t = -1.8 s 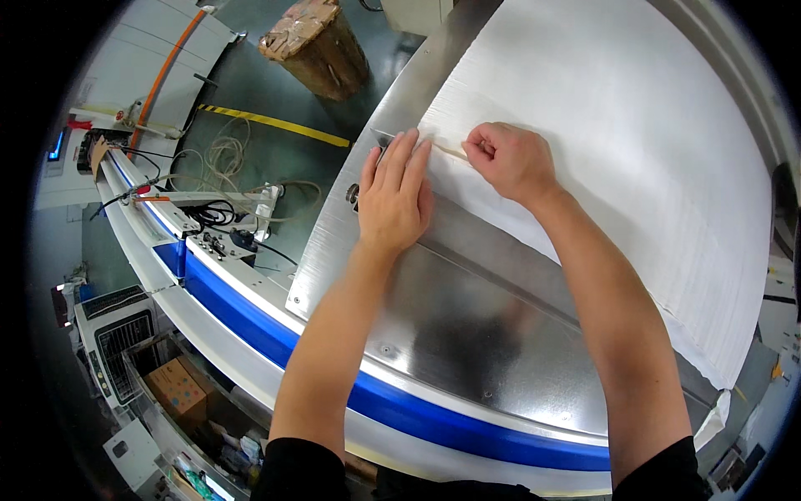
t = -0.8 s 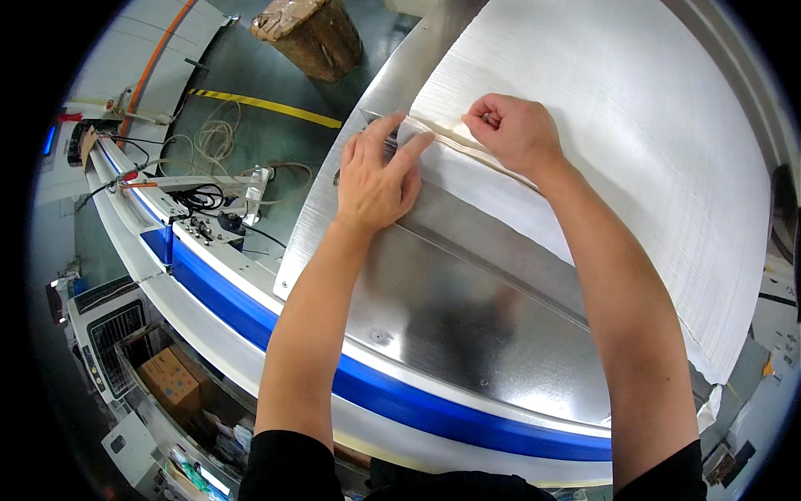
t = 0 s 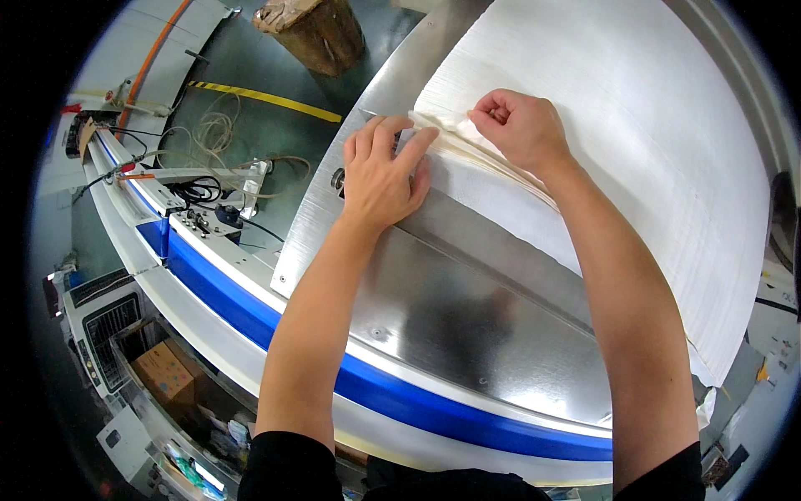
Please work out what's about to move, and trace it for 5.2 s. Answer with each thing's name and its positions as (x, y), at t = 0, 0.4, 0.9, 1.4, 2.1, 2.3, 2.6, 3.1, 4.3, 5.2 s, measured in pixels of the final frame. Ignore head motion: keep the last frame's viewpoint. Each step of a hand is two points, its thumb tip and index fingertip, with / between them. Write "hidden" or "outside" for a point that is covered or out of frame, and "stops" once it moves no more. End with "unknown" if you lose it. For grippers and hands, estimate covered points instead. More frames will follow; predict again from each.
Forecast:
bundle of long white paper strips: (532, 210) (538, 226) (535, 207) (540, 210) (548, 210) (548, 211) (544, 212) (546, 232) (542, 237) (592, 265)
left hand: (417, 164)/(431, 136) (408, 180)/(414, 163) (429, 152)/(438, 119) (420, 153)/(430, 130) (423, 152)/(434, 131) (425, 151)/(434, 130) (421, 154)/(427, 137) (406, 179)/(417, 159) (403, 184)/(411, 164) (409, 165)/(419, 140)
right hand: (476, 116)/(482, 117) (476, 115)/(486, 118) (475, 113)/(486, 116) (473, 124)/(483, 124) (479, 139)/(481, 129) (482, 139)/(482, 129) (488, 135)/(485, 127) (481, 134)/(485, 129) (455, 105)/(488, 116) (532, 199)/(534, 196)

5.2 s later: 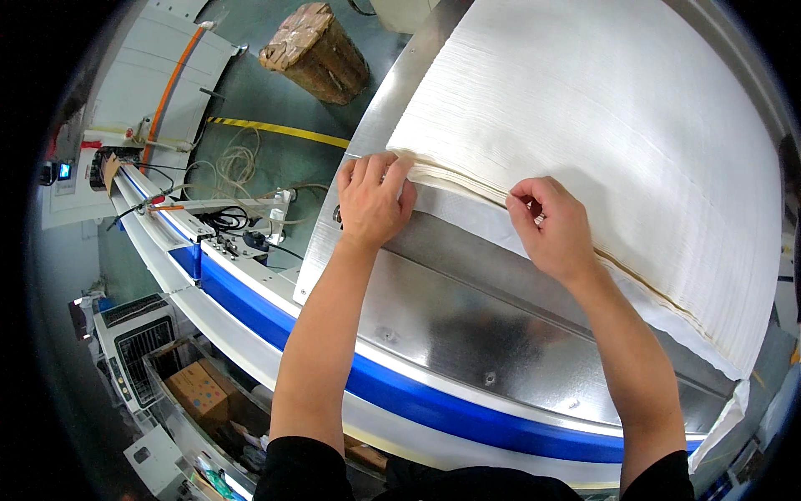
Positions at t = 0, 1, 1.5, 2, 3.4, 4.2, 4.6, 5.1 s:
bundle of long white paper strips: (583, 257) (646, 310) (668, 344) (691, 359) hidden hidden hidden hidden
bundle of long white paper strips: hidden hidden hidden hidden (585, 242) (585, 242) (585, 242) (532, 219)
left hand: (404, 183)/(409, 160) (358, 172)/(370, 158) (332, 161)/(336, 157) (312, 168)/(323, 153) (555, 435)/(554, 420) (466, 269)/(461, 242) (463, 276)/(457, 248) (418, 175)/(421, 137)
right hand: (514, 200)/(517, 197) (719, 344)/(710, 355) (724, 384)/(723, 380) (738, 415)/(742, 403) (666, 440)/(663, 438) (501, 198)/(504, 196) (452, 139)/(456, 140) (455, 134)/(459, 135)

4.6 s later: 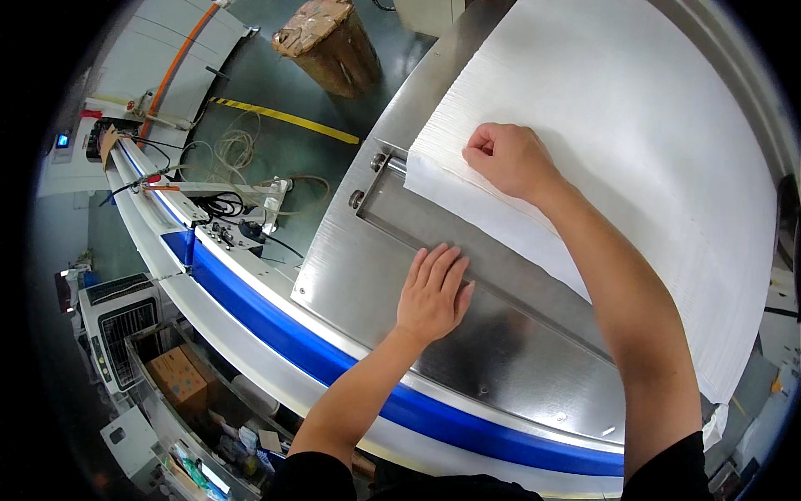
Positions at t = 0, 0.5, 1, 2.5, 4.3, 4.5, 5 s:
bundle of long white paper strips: (536, 238) (534, 231) (535, 231) (571, 271) (642, 371) (610, 392) (519, 450)
left hand: (467, 287)/(465, 259) (435, 183)/(443, 146) (432, 191)/(435, 165) (411, 210)/(425, 187) (293, 160)/(311, 149) (260, 239)/(278, 225) (266, 351)/(263, 347)
right hand: (473, 151)/(476, 152) (476, 147)/(479, 148) (477, 145)/(484, 145) (483, 202)/(491, 209) (720, 444)/(725, 433) (702, 460)/(706, 449) (657, 484)/(656, 483)

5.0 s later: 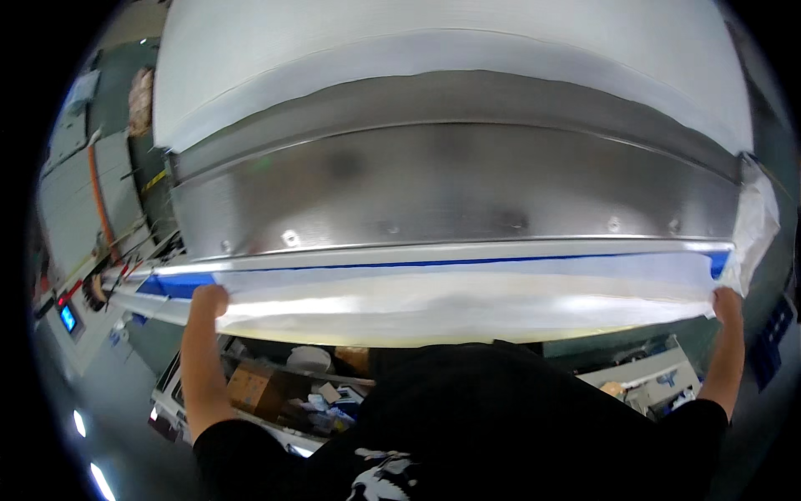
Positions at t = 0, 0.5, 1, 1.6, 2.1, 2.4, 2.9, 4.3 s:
bundle of long white paper strips: (469, 291) (442, 289) (473, 275) (473, 275) (473, 275) (473, 275) (473, 275) hidden
left hand: (218, 306)/(220, 305) (191, 283)/(188, 281) (266, 266)/(264, 257) (289, 283)/(293, 293) (301, 276)/(304, 281) stops
right hand: (717, 296)/(717, 295) (709, 301)/(713, 296) (679, 289)/(677, 281) (634, 273)/(636, 284) (635, 267)/(638, 275) (635, 264)/(638, 265) stops

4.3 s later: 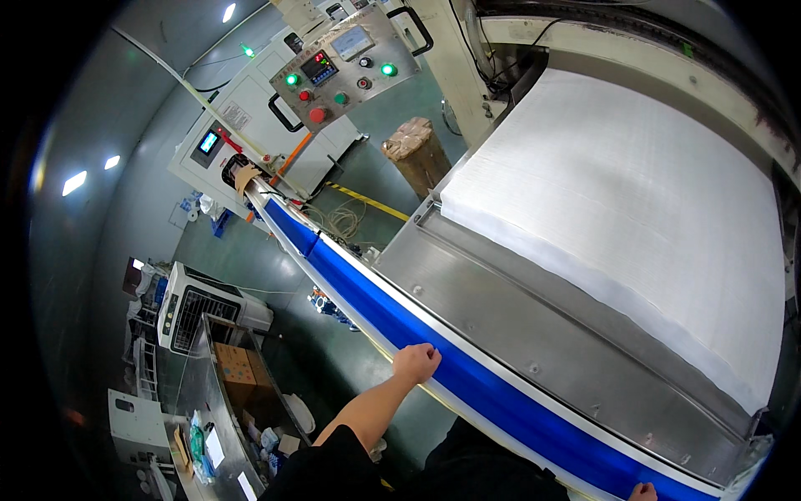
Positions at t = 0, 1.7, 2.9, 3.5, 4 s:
left hand: (437, 352)/(430, 358) (437, 352)/(430, 359) (436, 352)/(429, 359) (437, 356)/(430, 363) (461, 333)/(458, 333)
right hand: (640, 483)/(643, 486) (640, 483)/(644, 486) (640, 483)/(643, 486) (636, 487)/(639, 489) (571, 365)/(575, 364)

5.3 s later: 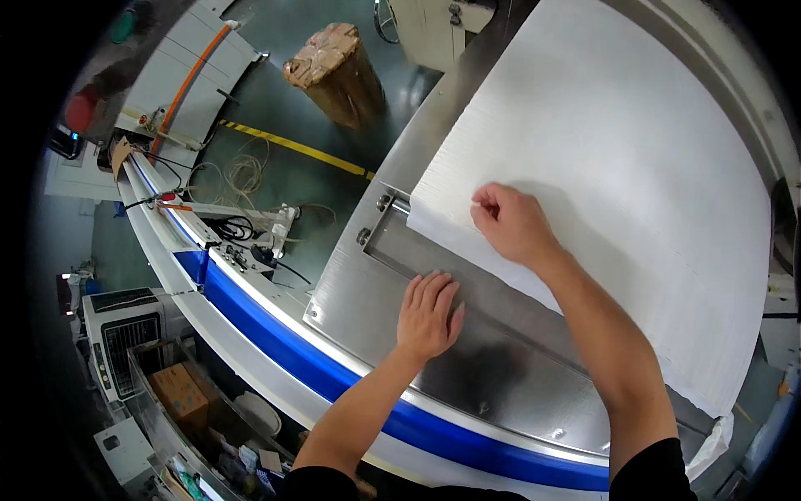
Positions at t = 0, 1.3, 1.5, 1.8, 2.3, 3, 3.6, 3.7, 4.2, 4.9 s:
bundle of long white paper strips: (541, 282) (529, 267) (528, 267) (528, 267) (529, 268) (533, 282) (529, 287) (529, 287) (536, 290) (586, 319)
left hand: (459, 307)/(457, 284) (438, 234)/(444, 198) (429, 227)/(444, 192) (429, 228)/(444, 197) (436, 226)/(448, 197) (424, 250)/(431, 230) (420, 258)/(427, 237) (419, 258)/(426, 237) (422, 251)/(429, 220) (404, 248)/(425, 228)
right hand: (481, 206)/(483, 203) (471, 190)/(477, 190) (470, 187)/(477, 187) (470, 188)/(476, 189) (472, 188)/(477, 189) (471, 186)/(479, 187) (459, 189)/(485, 183) (459, 190)/(483, 183) (462, 186)/(480, 186) (537, 300)/(547, 290)

